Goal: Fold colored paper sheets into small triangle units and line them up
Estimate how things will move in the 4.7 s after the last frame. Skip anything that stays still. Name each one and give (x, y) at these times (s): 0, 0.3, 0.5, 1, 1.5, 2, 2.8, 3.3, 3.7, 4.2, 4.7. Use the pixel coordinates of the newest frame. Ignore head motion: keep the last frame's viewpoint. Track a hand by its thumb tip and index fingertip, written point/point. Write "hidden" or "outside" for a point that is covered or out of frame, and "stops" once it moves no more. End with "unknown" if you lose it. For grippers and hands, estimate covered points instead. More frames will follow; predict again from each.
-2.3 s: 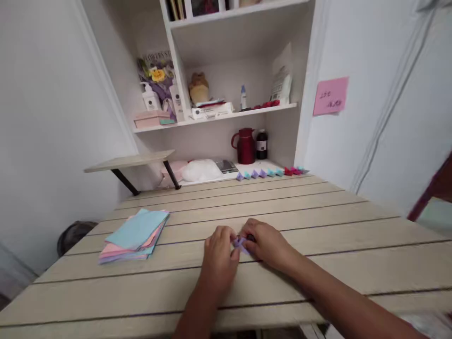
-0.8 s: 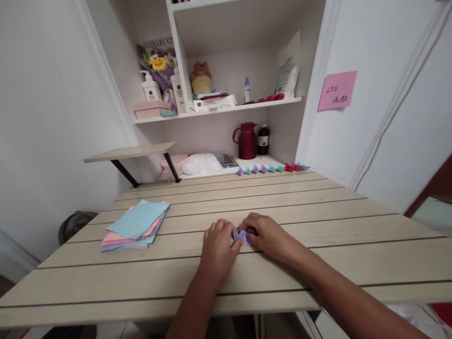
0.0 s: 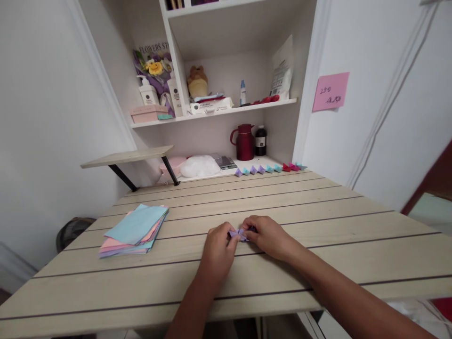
purple folded paper boat: (238, 234) (236, 228) (234, 225) (237, 224) (235, 226) (237, 230) (228, 226) (228, 229) stops
left hand: (237, 237)/(237, 242) (235, 228)/(232, 231) (233, 226)/(230, 228) (230, 229)/(228, 233) (211, 217)/(207, 213) (233, 232)/(234, 233) (229, 223)/(229, 226) (231, 222)/(232, 227) (232, 223)/(231, 228) (231, 227)/(232, 232) (232, 241)/(224, 224)
right hand: (245, 234)/(243, 235) (242, 215)/(244, 235) (238, 228)/(243, 230) (239, 226)/(244, 213) (240, 224)/(240, 210) (240, 231)/(231, 216) (237, 212)/(234, 219) (237, 216)/(236, 233) (229, 229)/(234, 242) (233, 228)/(232, 217) (245, 234)/(240, 228)

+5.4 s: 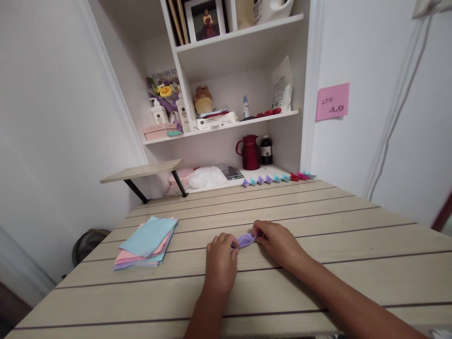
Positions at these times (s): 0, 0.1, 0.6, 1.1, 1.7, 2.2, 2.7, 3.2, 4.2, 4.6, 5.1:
purple folded paper boat: (245, 240) (245, 241) (244, 242) (245, 242) (243, 243) (241, 240) (240, 243) (243, 242) (234, 187) stops
left hand: (234, 252)/(240, 250) (234, 250)/(241, 250) (237, 251)/(240, 246) (239, 251)/(244, 245) (238, 250)/(242, 241) (233, 250)/(230, 232) (217, 230)/(220, 227) (222, 217)/(225, 221) stops
right hand: (262, 240)/(255, 239) (261, 239)/(255, 240) (259, 241)/(253, 239) (258, 244)/(250, 241) (256, 245)/(247, 241) (257, 244)/(248, 234) (269, 238)/(254, 227) (254, 235)/(249, 238) (239, 188)/(240, 189) (241, 186)/(242, 188) (239, 186)/(242, 187)

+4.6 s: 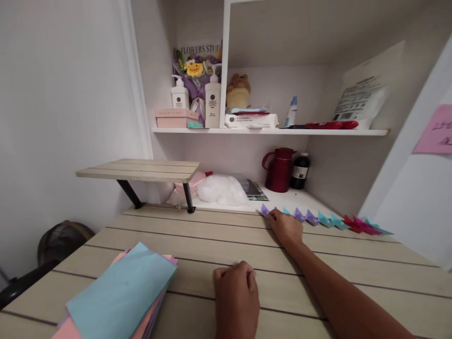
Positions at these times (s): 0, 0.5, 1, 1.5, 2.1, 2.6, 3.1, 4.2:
light blue paper sheet: (121, 292) (121, 292) (121, 292) (121, 292) (121, 292) (134, 287) (136, 287) (130, 288)
left hand: (248, 273)/(256, 282) (250, 274)/(257, 283) (247, 272)/(255, 281) (248, 273)/(254, 278) outside outside/(132, 310) outside/(125, 311) outside
right hand: (270, 216)/(270, 217) (269, 214)/(271, 215) (250, 231)/(246, 217) (249, 259)/(241, 249) outside/(257, 317) stops

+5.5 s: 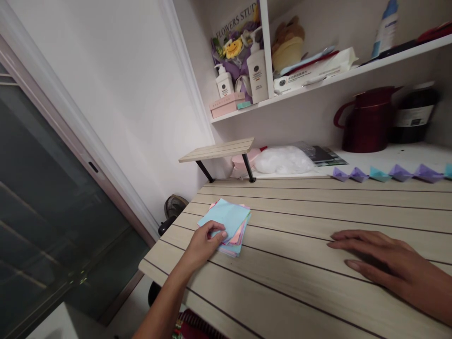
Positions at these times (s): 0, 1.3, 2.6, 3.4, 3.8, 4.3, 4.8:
light blue paper sheet: (225, 218) (224, 211) (232, 222) (228, 223) (228, 222) (233, 209) (379, 247)
left hand: (226, 235)/(225, 232) (229, 223)/(223, 223) (221, 238)/(226, 233) (219, 252)/(225, 239) (218, 248)/(224, 240) (218, 210)/(224, 211) (336, 203)/(335, 218)
right hand: (348, 265)/(330, 246) (348, 263)/(329, 245) (349, 265)/(330, 247) (349, 265)/(331, 246) (349, 265)/(330, 246) (348, 257)/(331, 228) (429, 222)/(388, 190)

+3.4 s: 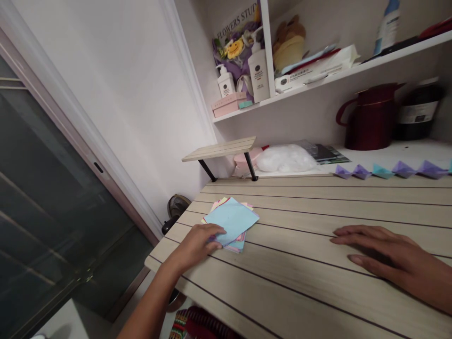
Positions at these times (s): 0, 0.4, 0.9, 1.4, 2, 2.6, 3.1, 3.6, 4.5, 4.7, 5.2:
light blue paper sheet: (232, 219) (231, 219) (236, 205) (375, 240) (369, 237) (352, 228) (354, 229) (357, 228) (365, 238) (376, 247) (375, 245)
left hand: (223, 248)/(228, 236) (222, 244)/(228, 236) (222, 206)/(228, 207) (337, 198)/(337, 213) (358, 225)/(324, 199) (333, 225)/(325, 213) (335, 235)/(333, 211) (333, 227)/(335, 224) (318, 208)/(323, 211) (347, 242)/(377, 243) (349, 251)/(383, 260)
right hand: (352, 259)/(334, 242) (351, 259)/(333, 242) (351, 251)/(333, 224) (429, 214)/(390, 185) (392, 220)/(371, 209) (390, 229)/(377, 212) (393, 234)/(383, 214) (399, 225)/(400, 229) (410, 238)/(417, 250) (420, 252)/(418, 265) (392, 242)/(389, 241)

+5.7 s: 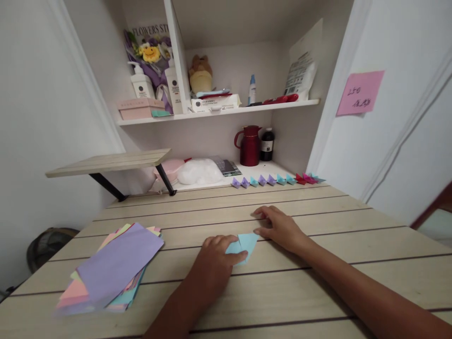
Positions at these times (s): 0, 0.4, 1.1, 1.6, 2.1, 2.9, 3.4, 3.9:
light blue paper sheet: (244, 248) (242, 245) (234, 251) (235, 246) (240, 234) (248, 243) stops
left hand: (226, 261)/(250, 257) (231, 261)/(252, 259) (232, 247)/(227, 228) (231, 236)/(224, 239) (210, 234)/(220, 227) (229, 265)/(249, 256) (230, 268)/(251, 256) (230, 267)/(254, 255)
right hand: (258, 231)/(255, 218) (250, 234)/(255, 234) (250, 242)/(241, 228) (236, 246)/(239, 246) (255, 232)/(254, 236) (262, 252)/(255, 249) (250, 237)/(251, 235) (262, 221)/(257, 218)

